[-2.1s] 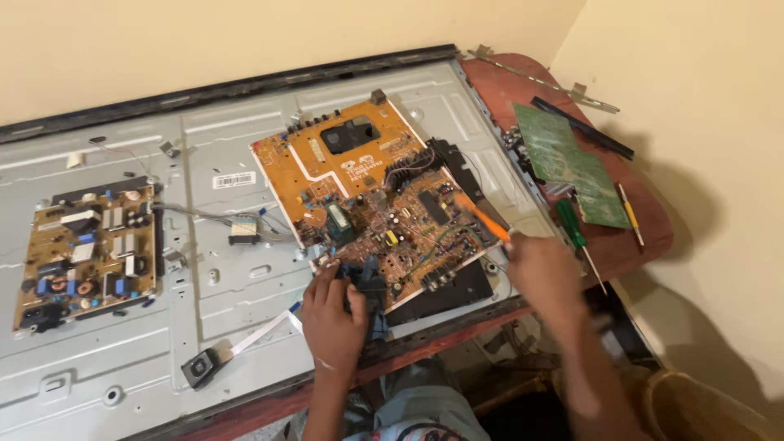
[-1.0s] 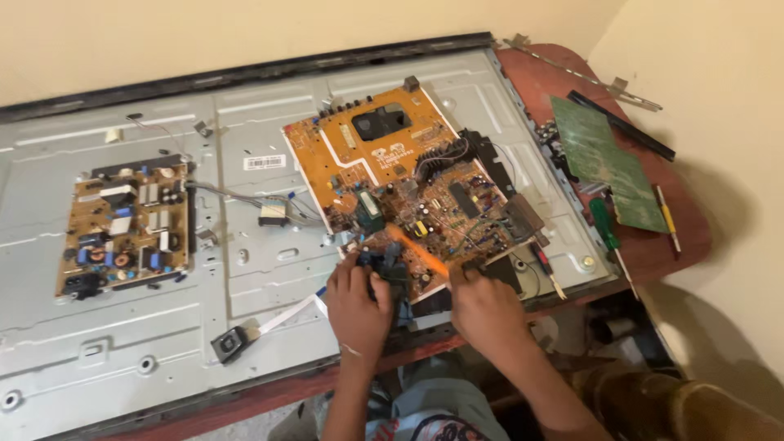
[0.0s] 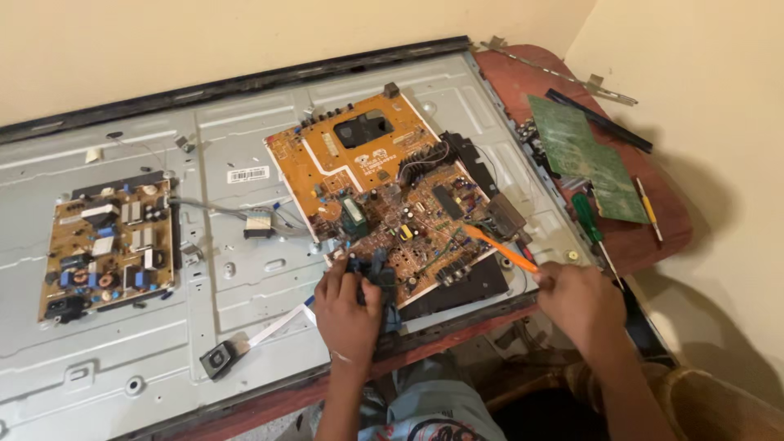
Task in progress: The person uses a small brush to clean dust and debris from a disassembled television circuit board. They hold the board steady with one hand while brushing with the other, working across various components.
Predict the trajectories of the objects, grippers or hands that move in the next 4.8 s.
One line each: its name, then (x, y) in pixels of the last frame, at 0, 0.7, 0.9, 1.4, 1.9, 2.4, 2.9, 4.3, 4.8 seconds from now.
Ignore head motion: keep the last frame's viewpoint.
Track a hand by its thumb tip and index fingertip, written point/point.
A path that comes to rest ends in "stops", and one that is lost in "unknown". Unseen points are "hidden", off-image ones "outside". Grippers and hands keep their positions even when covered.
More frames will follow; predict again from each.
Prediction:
orange toothbrush: (507, 252) (419, 260) (448, 278) (435, 220) (407, 276) (495, 253) (425, 219) (425, 224) (442, 281)
right hand: (542, 277)/(540, 268) (462, 290)/(455, 268) (490, 306)/(485, 294) (454, 260)/(448, 252) (449, 315)/(442, 293) (544, 282)/(532, 261) (439, 263)/(448, 257) (436, 272)/(439, 268) (482, 308)/(484, 296)

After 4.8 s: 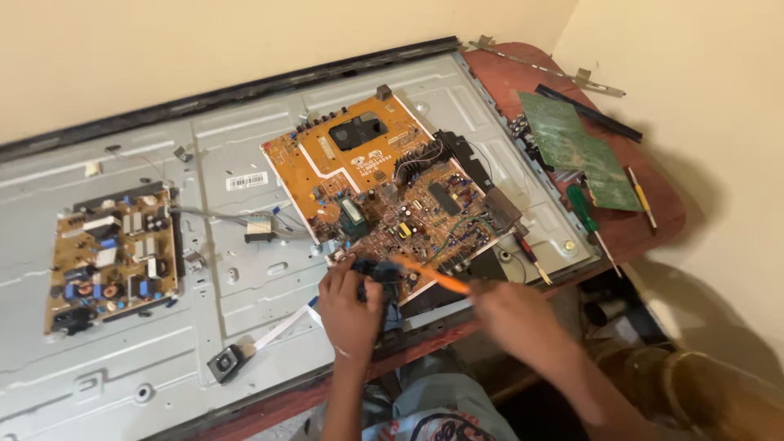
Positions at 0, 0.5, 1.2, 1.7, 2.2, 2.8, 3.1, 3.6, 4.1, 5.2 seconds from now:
orange toothbrush: (439, 277) (483, 230) (431, 226) (410, 247) (408, 277) (485, 253) (448, 220) (429, 228) (404, 254) (417, 246)
right hand: (480, 301)/(481, 289) (507, 257)/(520, 258) (450, 255)/(459, 254) (439, 275)/(444, 272) (452, 308)/(450, 293) (517, 270)/(526, 275) (471, 250)/(476, 256) (451, 276)/(455, 264) (439, 287)/(441, 284) (449, 276)/(451, 264)

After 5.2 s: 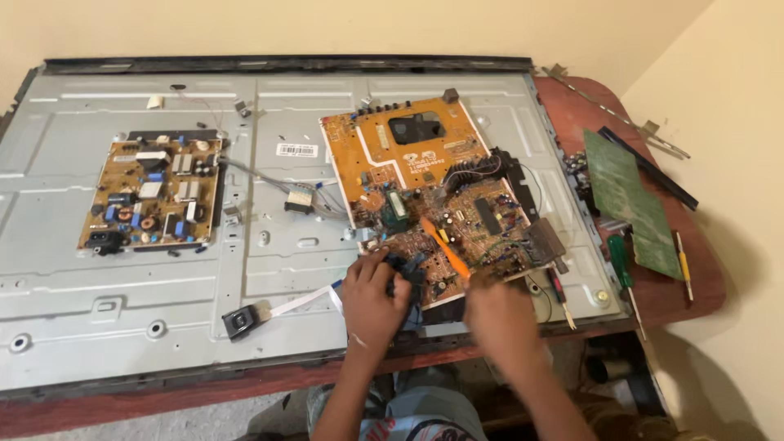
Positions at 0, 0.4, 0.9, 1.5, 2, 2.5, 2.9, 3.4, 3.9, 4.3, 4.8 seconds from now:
orange toothbrush: (450, 254) (468, 290) (509, 248) (472, 238) (456, 282) (533, 270) (484, 229) (471, 239) (446, 280) (525, 278) (472, 231)
right hand: (475, 291)/(480, 280) (495, 321)/(504, 319) (526, 288)/(533, 290) (492, 281)/(497, 274) (477, 314)/(485, 313) (552, 297)/(565, 301) (501, 268)/(504, 270) (484, 280)/(485, 265) (478, 316)/(470, 297) (542, 316)/(543, 312) (474, 264)/(479, 266)

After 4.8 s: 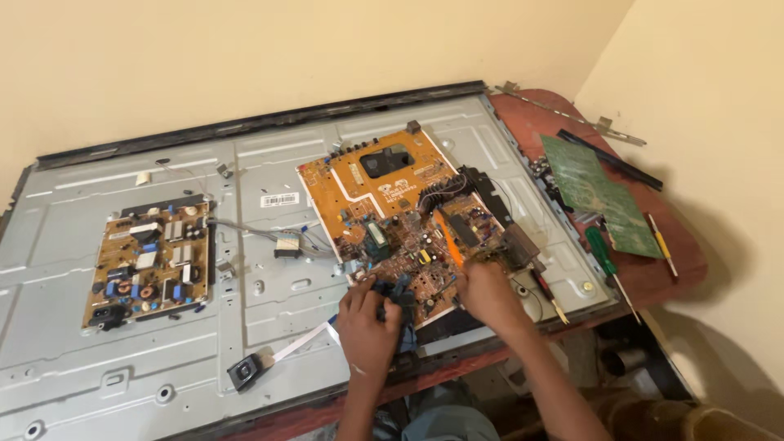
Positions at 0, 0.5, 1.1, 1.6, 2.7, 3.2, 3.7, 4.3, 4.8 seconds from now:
orange toothbrush: (452, 245) (429, 279) (515, 295) (423, 284) (428, 288) (506, 296) (430, 273) (453, 328) (522, 310)
right hand: (459, 277)/(464, 277) (456, 321)/(468, 329) (526, 329)/(530, 322) (446, 326)/(457, 320) (454, 327)/(457, 315) (530, 335)/(535, 330) (445, 313)/(454, 320) (489, 365)/(478, 339) (537, 356)/(538, 335)

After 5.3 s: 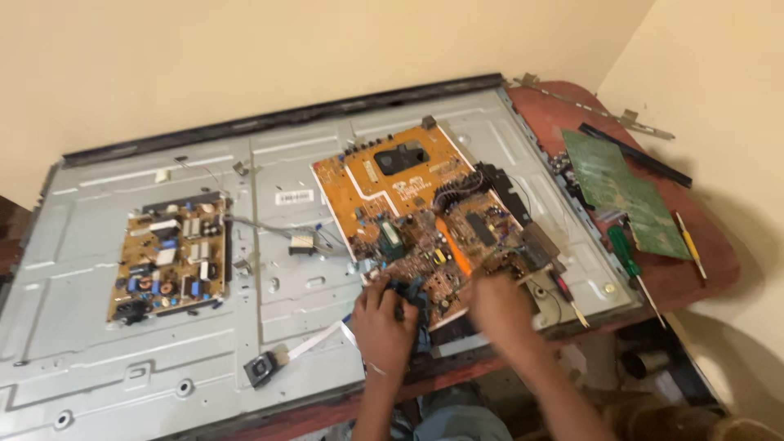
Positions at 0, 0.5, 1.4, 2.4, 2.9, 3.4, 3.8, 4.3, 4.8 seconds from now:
orange toothbrush: (457, 251) (441, 309) (439, 276) (543, 290) (458, 251) (480, 308) (501, 322) (521, 289) (469, 263)
right hand: (470, 293)/(477, 302) (468, 353)/(466, 338) (456, 318)/(457, 317) (567, 323)/(565, 311) (474, 287)/(482, 283) (503, 338)/(504, 322) (536, 355)/(543, 324) (546, 321)/(545, 292) (478, 297)/(480, 273)

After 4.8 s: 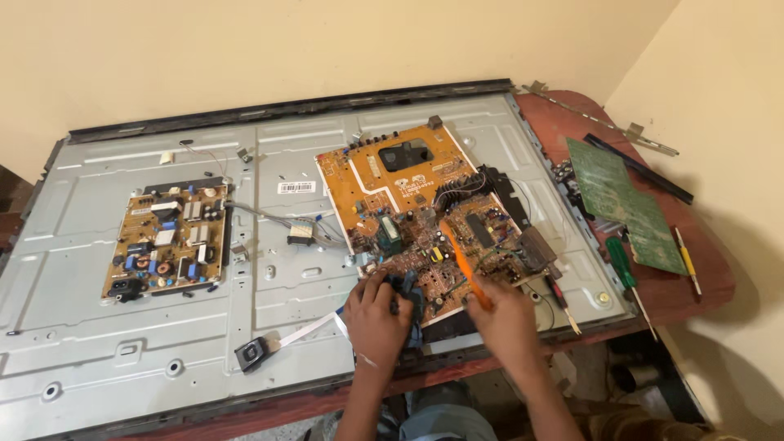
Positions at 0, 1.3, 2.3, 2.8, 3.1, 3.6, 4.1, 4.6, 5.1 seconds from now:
orange toothbrush: (464, 263) (474, 323) (468, 236) (450, 244) (420, 280) (478, 321) (471, 256) (442, 266) (491, 307)
right hand: (471, 298)/(475, 274) (499, 368)/(499, 347) (477, 271)/(481, 270) (454, 280)/(468, 269) (429, 326)/(435, 316) (499, 366)/(500, 346) (482, 289)/(488, 292) (453, 304)/(460, 307) (528, 356)/(526, 337)

